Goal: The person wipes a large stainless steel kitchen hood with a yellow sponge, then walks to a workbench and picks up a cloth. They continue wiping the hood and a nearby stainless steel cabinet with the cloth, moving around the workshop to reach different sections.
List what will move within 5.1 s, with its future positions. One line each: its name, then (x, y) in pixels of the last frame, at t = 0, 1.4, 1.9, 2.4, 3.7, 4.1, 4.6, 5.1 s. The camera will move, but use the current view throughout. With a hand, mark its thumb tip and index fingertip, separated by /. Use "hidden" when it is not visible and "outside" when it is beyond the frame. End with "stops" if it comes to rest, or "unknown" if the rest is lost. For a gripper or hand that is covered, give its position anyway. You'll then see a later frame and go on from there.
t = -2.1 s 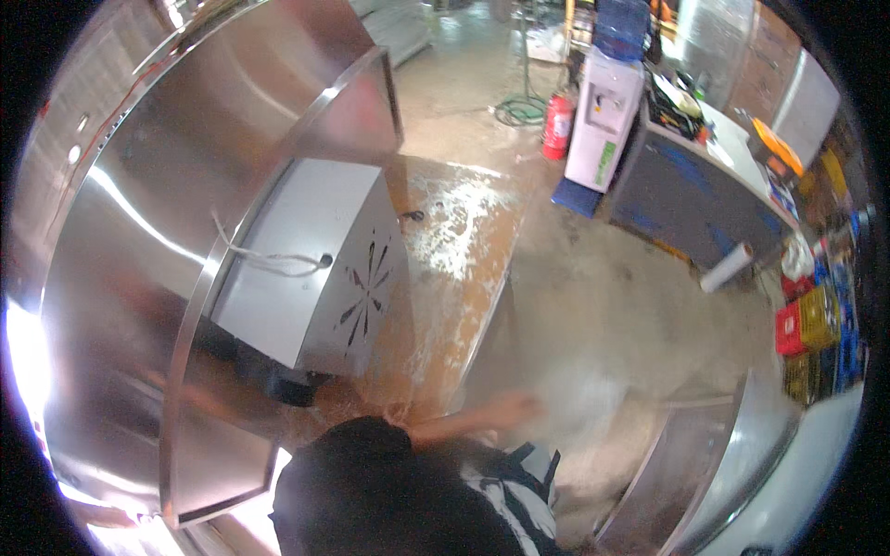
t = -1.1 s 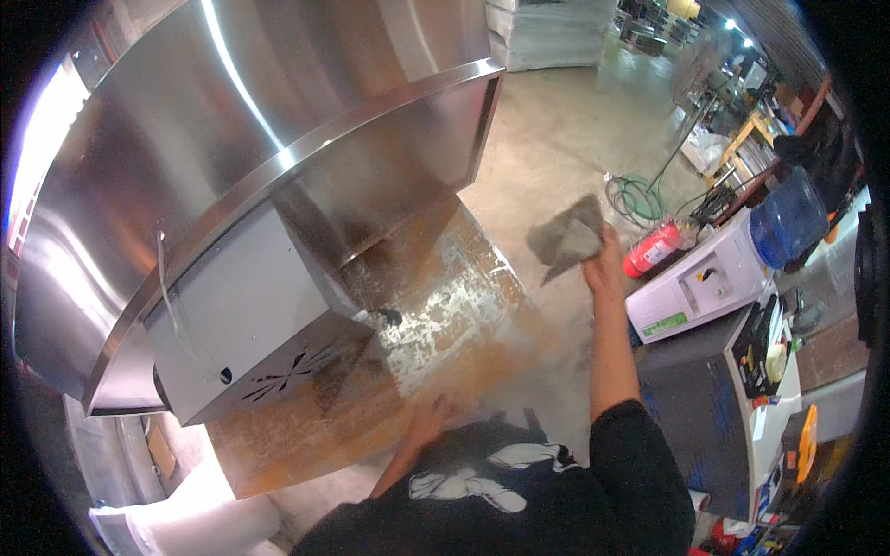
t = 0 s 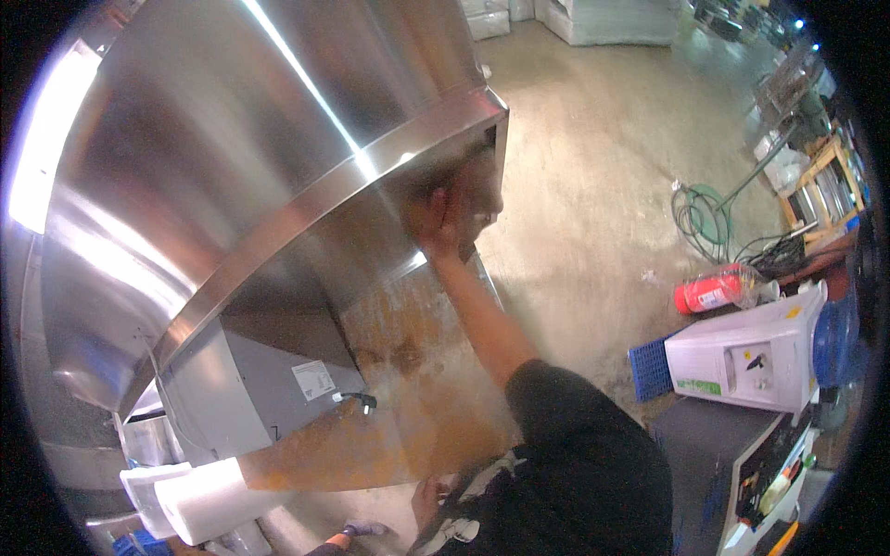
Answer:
gray cleaning cloth: (466, 197) (478, 148) (449, 141) (326, 190) (405, 168) (400, 178) (408, 183) (410, 195)
left hand: (430, 479)/(437, 479) (421, 478)/(433, 476) (430, 469)/(442, 466) (433, 461)/(440, 455) (399, 451)/(412, 453) (399, 442)/(404, 439) (267, 442)/(237, 428) (274, 418)/(236, 391)
right hand: (434, 193)/(460, 161) (426, 173)/(424, 139) (358, 185)/(355, 155) (319, 238)/(284, 217) (406, 139)/(461, 126) (394, 147)/(448, 131) (391, 163)/(440, 145) (407, 164)/(430, 151)

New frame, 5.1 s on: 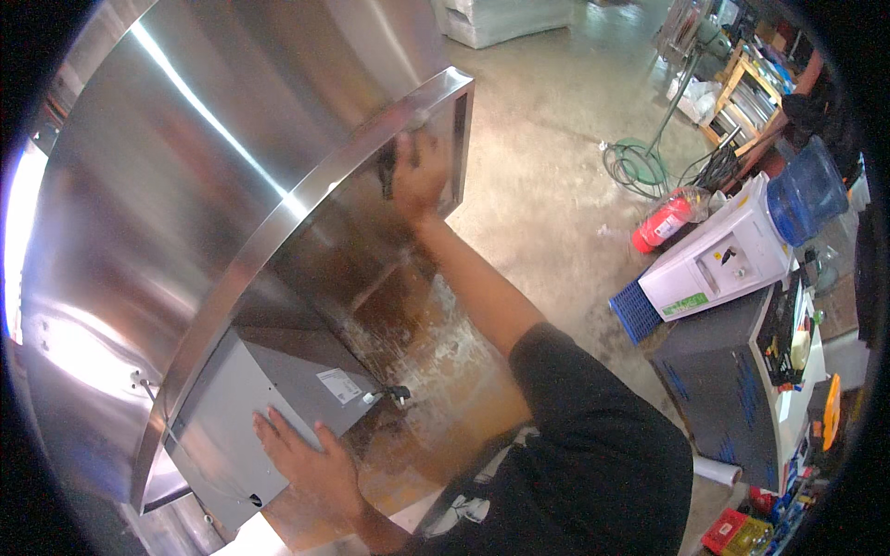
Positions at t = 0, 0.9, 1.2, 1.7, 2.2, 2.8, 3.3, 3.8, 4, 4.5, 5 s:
gray cleaning cloth: (406, 164) (430, 165) (417, 169) (458, 155) (497, 135) (547, 275) (609, 318) (543, 321) (528, 316) stops
left hand: (314, 432)/(265, 411) (313, 441)/(264, 416) (308, 431)/(260, 406) (308, 423)/(260, 407) (304, 426)/(257, 414) (464, 389)/(431, 388) (576, 317)/(558, 313) (571, 351)/(561, 350) (593, 336)/(582, 328) (602, 313)/(590, 301) (583, 241)/(596, 237)
right hand: (401, 135)/(415, 125) (430, 117)/(434, 123) (418, 119)/(425, 124) (448, 103)/(453, 105) (456, 105)/(460, 108) (508, 265)/(504, 264) (581, 316)/(571, 308) (536, 317)/(535, 323) (576, 321)/(573, 331) (664, 294)/(628, 280) (595, 298)/(599, 305)

